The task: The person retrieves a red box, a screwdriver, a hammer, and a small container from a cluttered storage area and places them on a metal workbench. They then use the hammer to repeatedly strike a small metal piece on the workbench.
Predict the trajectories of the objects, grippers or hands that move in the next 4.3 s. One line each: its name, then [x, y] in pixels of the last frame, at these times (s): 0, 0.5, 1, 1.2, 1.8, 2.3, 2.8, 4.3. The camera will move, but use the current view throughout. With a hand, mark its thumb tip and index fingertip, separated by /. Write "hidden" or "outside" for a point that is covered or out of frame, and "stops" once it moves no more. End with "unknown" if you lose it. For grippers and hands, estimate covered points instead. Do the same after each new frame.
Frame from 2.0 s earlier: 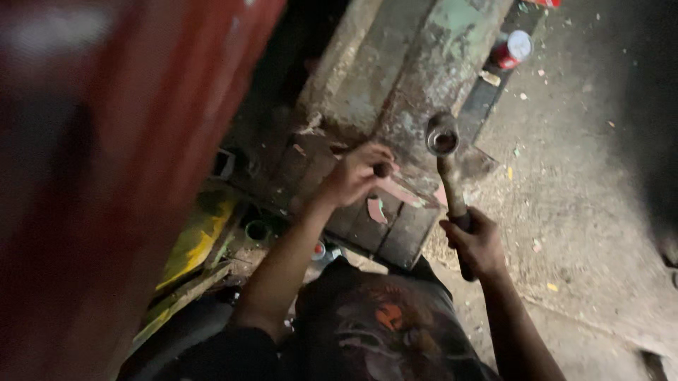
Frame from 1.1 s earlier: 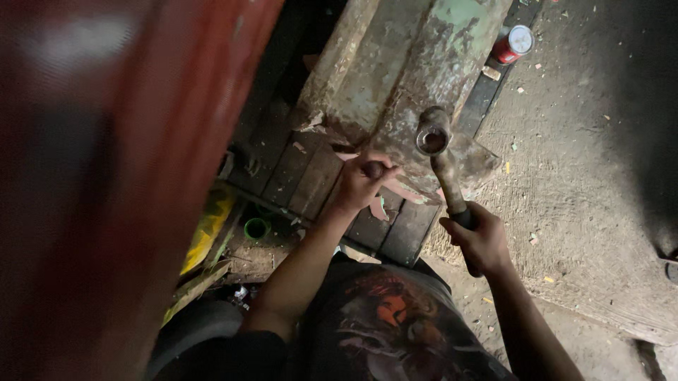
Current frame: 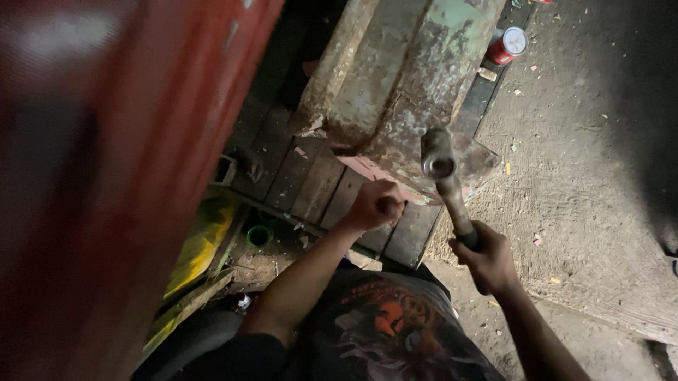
hammer with cylindrical metal head: [451, 198] [457, 215] [460, 213] [458, 215] [458, 221] [460, 243] [448, 257] [477, 206]
screwdriver with dark red handle: [387, 202] [376, 209] [369, 204] [372, 204] [390, 218] [393, 209] [388, 201] [387, 197]
left hand: [404, 200]/[400, 207] [386, 210]/[377, 210] [378, 211]/[375, 207] [381, 211]/[377, 206] [399, 236]/[395, 233] [410, 225]/[405, 219] [411, 206]/[404, 200] [405, 202]/[389, 206]
right hand: [452, 244]/[459, 236] [450, 257]/[458, 253] [443, 253]/[450, 251] [441, 254]/[448, 252] [451, 263]/[459, 256] [466, 278]/[474, 259] [473, 284]/[476, 268] [487, 238]/[485, 238]

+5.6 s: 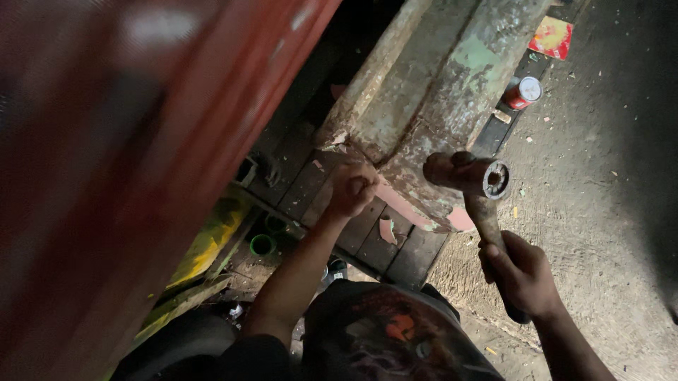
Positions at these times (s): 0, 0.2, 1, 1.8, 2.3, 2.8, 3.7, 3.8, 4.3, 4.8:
hammer with cylindrical metal head: [482, 214] [476, 206] [448, 252] [458, 265] [469, 262] [473, 263] [473, 262] [474, 282] [462, 286] [467, 270]
screwdriver with dark red handle: [358, 184] [370, 181] [385, 195] [389, 204] [393, 202] [403, 211] [394, 208] [393, 202] stops
left hand: [378, 182]/[372, 188] [388, 185]/[379, 189] [403, 209]/[393, 201] [401, 239]/[414, 220] [416, 238]/[422, 215] [419, 236]/[426, 225] [412, 231]/[408, 230] [410, 233]/[410, 223] [414, 229]/[403, 220] [419, 225]/[400, 218]
right hand: [488, 248]/[483, 254] [481, 242]/[476, 248] [470, 282]/[474, 260] [477, 291]/[478, 265] [484, 287]/[486, 259] [490, 289]/[491, 265] [490, 289]/[490, 266] [492, 302]/[489, 279] [483, 302]/[483, 281] [486, 292]/[488, 265]

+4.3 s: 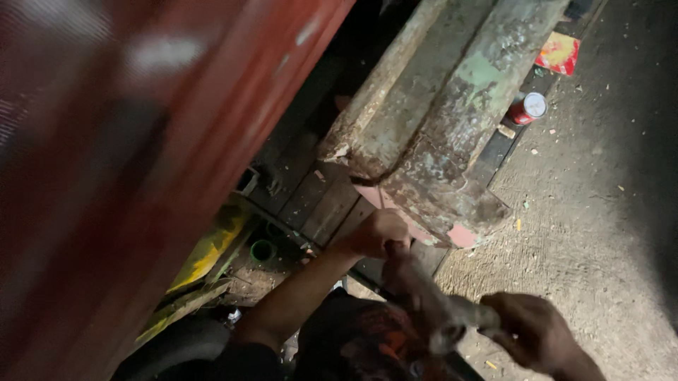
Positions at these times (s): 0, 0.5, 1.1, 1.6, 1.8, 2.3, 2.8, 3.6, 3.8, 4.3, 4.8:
hammer with cylindrical metal head: [456, 312] [462, 295] [464, 277] [474, 293] [473, 289] [485, 290] [509, 306] [498, 269] [489, 272] [510, 281] [480, 265]
screwdriver with dark red handle: [388, 223] [388, 220] [391, 218] [392, 218] [393, 217] [396, 214] [403, 214] [403, 211] [403, 211] [408, 211] [385, 212]
left hand: [410, 250]/[399, 240] [415, 246]/[396, 238] [419, 239]/[403, 234] [423, 241]/[404, 239] [425, 240]/[411, 235] [430, 238]/[418, 231] [433, 233]/[418, 227] [425, 221]/[418, 216] [430, 220]/[414, 215] [430, 221]/[421, 213] [403, 220]/[395, 216]
right hand: [477, 330]/[478, 308] [481, 319]/[483, 291] [483, 307]/[488, 280] [488, 319]/[490, 291] [490, 315]/[490, 290] [501, 318]/[504, 292] [509, 326]/[509, 302] [503, 302]/[501, 299] [495, 302]/[492, 292] [508, 311]/[505, 295] [491, 295]/[490, 289]

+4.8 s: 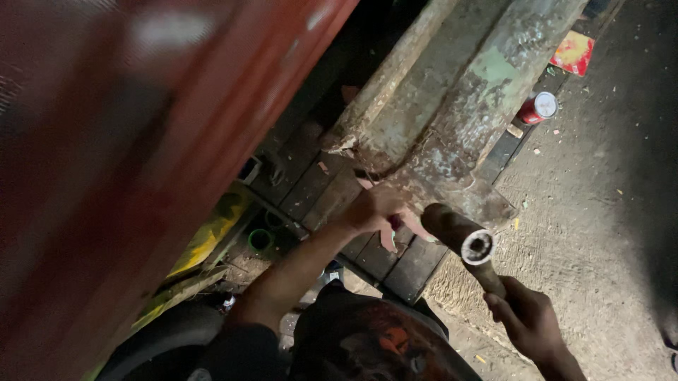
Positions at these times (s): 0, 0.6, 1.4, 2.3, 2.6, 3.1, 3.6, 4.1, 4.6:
hammer with cylindrical metal head: [479, 267] [453, 280] [447, 278] [444, 299] [443, 275] [452, 267] [455, 266] [446, 238] [460, 228]
screwdriver with dark red handle: [386, 208] [382, 205] [379, 205] [385, 202] [375, 194] [383, 194] [381, 193] [384, 186] [355, 160]
left hand: [404, 218]/[396, 214] [401, 220]/[393, 216] [400, 223]/[389, 214] [400, 213]/[391, 208] [397, 202]/[389, 198] [403, 204]/[393, 198] [402, 187]/[393, 191] [401, 175]/[387, 179] [377, 153]/[371, 156]
right hand: [489, 297]/[488, 291] [457, 304]/[461, 289] [451, 295]/[457, 278] [451, 313]/[458, 291] [447, 287]/[447, 270] [451, 287]/[456, 274] [455, 286]/[463, 274] [450, 262]/[453, 258] [461, 259]/[454, 264]

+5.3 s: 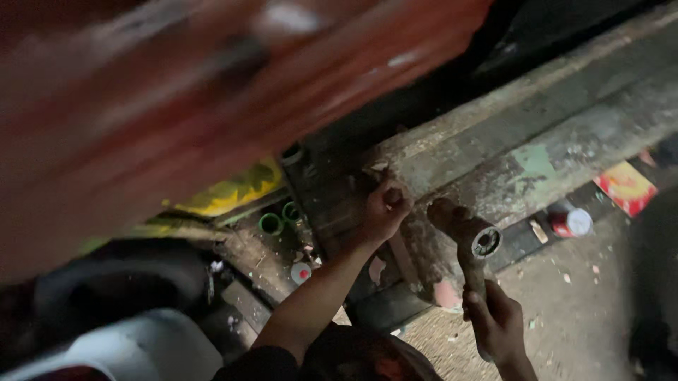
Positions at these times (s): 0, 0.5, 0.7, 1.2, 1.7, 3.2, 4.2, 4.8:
hammer with cylindrical metal head: [471, 267] [484, 242] [483, 236] [459, 230] [464, 238] [481, 254] [483, 263] [462, 253]
screwdriver with dark red handle: [392, 195] [367, 191] [364, 189] [365, 184] [378, 186] [397, 236] [391, 246] [381, 240]
left hand: [408, 199]/[405, 198] [378, 189]/[376, 188] [375, 187]/[371, 182] [377, 182]/[371, 182] [387, 187]/[383, 185] [415, 235]/[405, 240] [405, 240]/[396, 249] [398, 239]/[395, 239]
right hand: [471, 293]/[464, 292] [489, 275]/[483, 284] [490, 269]/[483, 276] [460, 261]/[453, 264] [462, 269]/[455, 273] [492, 283]/[487, 281] [499, 295]/[496, 293] [471, 282]/[466, 282]

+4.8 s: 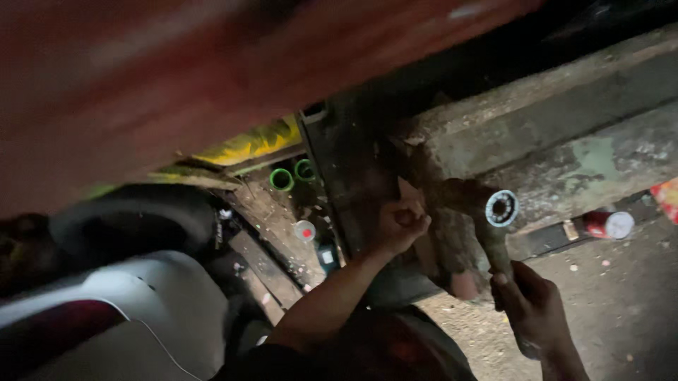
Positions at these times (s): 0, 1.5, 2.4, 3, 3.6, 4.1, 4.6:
hammer with cylindrical metal head: [493, 243] [606, 278] [608, 236] [614, 229] outside outside outside
screwdriver with dark red handle: [405, 217] [473, 266] [507, 299] [513, 279] [611, 224] [623, 221] [643, 210]
left hand: [424, 218]/[420, 218] [493, 269]/[489, 265] [516, 287]/[517, 297] [532, 269]/[521, 269] [631, 218]/[632, 223] [632, 214]/[641, 220] [653, 217]/[668, 225]
right hand: [497, 275]/[490, 273] [612, 308]/[597, 307] [633, 257]/[632, 264] [638, 253]/[631, 261] outside outside outside

